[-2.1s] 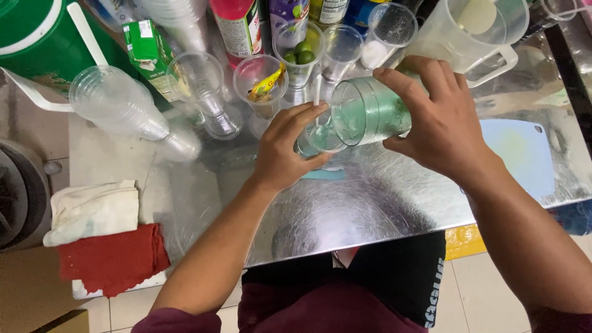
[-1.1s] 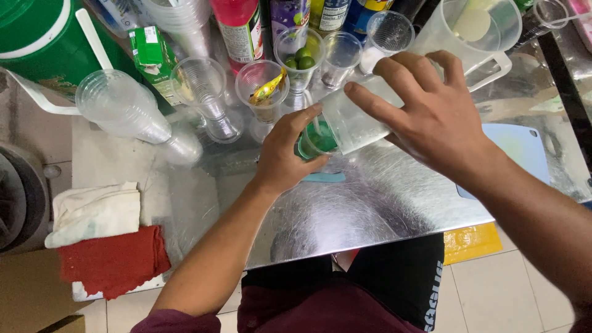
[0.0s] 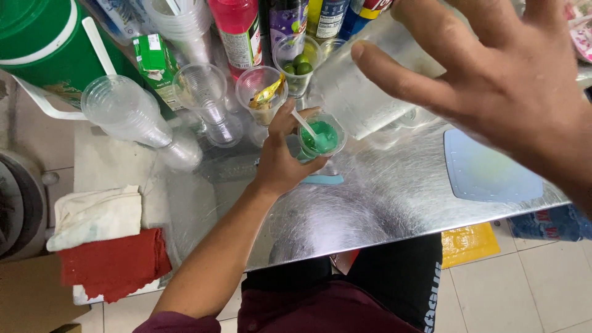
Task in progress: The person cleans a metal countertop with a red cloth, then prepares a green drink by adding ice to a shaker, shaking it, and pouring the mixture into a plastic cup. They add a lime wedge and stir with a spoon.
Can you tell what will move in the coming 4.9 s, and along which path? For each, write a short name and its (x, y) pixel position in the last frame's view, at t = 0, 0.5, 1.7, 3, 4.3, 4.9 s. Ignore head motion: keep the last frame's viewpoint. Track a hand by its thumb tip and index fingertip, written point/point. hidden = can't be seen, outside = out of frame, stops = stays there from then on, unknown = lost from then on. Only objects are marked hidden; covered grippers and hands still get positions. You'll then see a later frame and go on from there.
tall clear shaker body: (379, 76) (397, 125) (409, 158) (405, 141) stops
clear plastic cup of green drink: (320, 139) (323, 142) (367, 88) (370, 205) (324, 163) (321, 164)
white plastic spoon: (305, 125) (305, 126) (380, 29) (425, 208) (362, 173) (342, 171)
yellow-green lime piece: hidden hidden hidden (360, 198) (317, 164) (313, 166)
left hand: (331, 155)/(298, 115) (334, 158)/(291, 108) (364, 107)/outside (372, 229)/(361, 118) (335, 188)/(301, 123) (334, 183)/(303, 125)
right hand: (390, 39)/(362, 43) (370, 158)/(418, 97) (392, 179)/(416, 125) (440, 196)/(428, 184) (399, 187)/(393, 183) (378, 198)/(364, 195)

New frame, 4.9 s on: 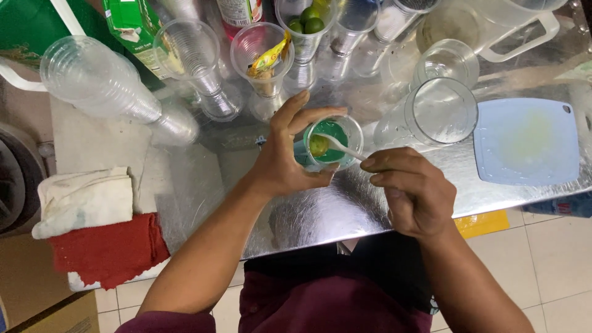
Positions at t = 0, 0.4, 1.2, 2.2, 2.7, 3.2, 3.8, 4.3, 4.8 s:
clear plastic cup of green drink: (328, 142) (327, 139) (332, 139) (334, 141) (336, 142) (335, 142) (332, 134) (325, 131) (320, 120)
white plastic spoon: (354, 154) (371, 157) (377, 157) (359, 153) (371, 152) (370, 157) (365, 150) (360, 146) (348, 135)
yellow-green lime piece: (318, 145) (322, 148) (325, 139) (321, 146) (323, 146) (322, 146) (318, 134) (315, 125) (315, 111)
left hand: (343, 164)/(307, 96) (337, 162)/(304, 89) (345, 167)/(302, 95) (347, 157)/(308, 94) (345, 155)/(309, 94) (341, 154)/(306, 94) (342, 152)/(300, 94) (340, 150)/(296, 84) (334, 140)/(299, 83)
right hand: (395, 185)/(379, 180) (416, 168)/(408, 165) (417, 167)/(411, 162) (393, 170)/(381, 154) (421, 167)/(408, 149) (419, 187)/(400, 173) (412, 159)/(392, 145) (403, 158)/(383, 146) (374, 151)/(358, 141)

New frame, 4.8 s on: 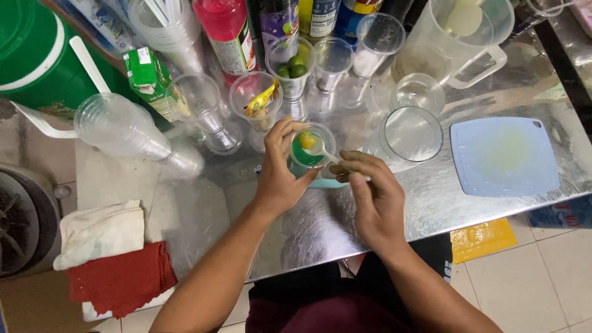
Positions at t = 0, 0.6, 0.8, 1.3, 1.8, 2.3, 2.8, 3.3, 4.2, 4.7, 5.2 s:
tall clear shaker body: (405, 137) (405, 137) (405, 137) (405, 137) (405, 137) (405, 137) (405, 137) (405, 137) (405, 137) (395, 150) (404, 151)
white plastic spoon: (335, 159) (325, 160) stops
clear domed shaker lid: (417, 95) (417, 95) (417, 95) (417, 95) (416, 94) (475, 105) (447, 127) (438, 125) (430, 125) (431, 128) (442, 120)
right hand: (357, 172)/(343, 164) (334, 169)/(331, 150) (339, 179)/(349, 143) (458, 143)/(482, 125) (394, 125)/(434, 80) (473, 129)/(504, 101) (451, 139)/(494, 82) (431, 139)/(429, 91) (395, 131)/(435, 102) (397, 131)/(433, 103) (408, 123)/(441, 97)

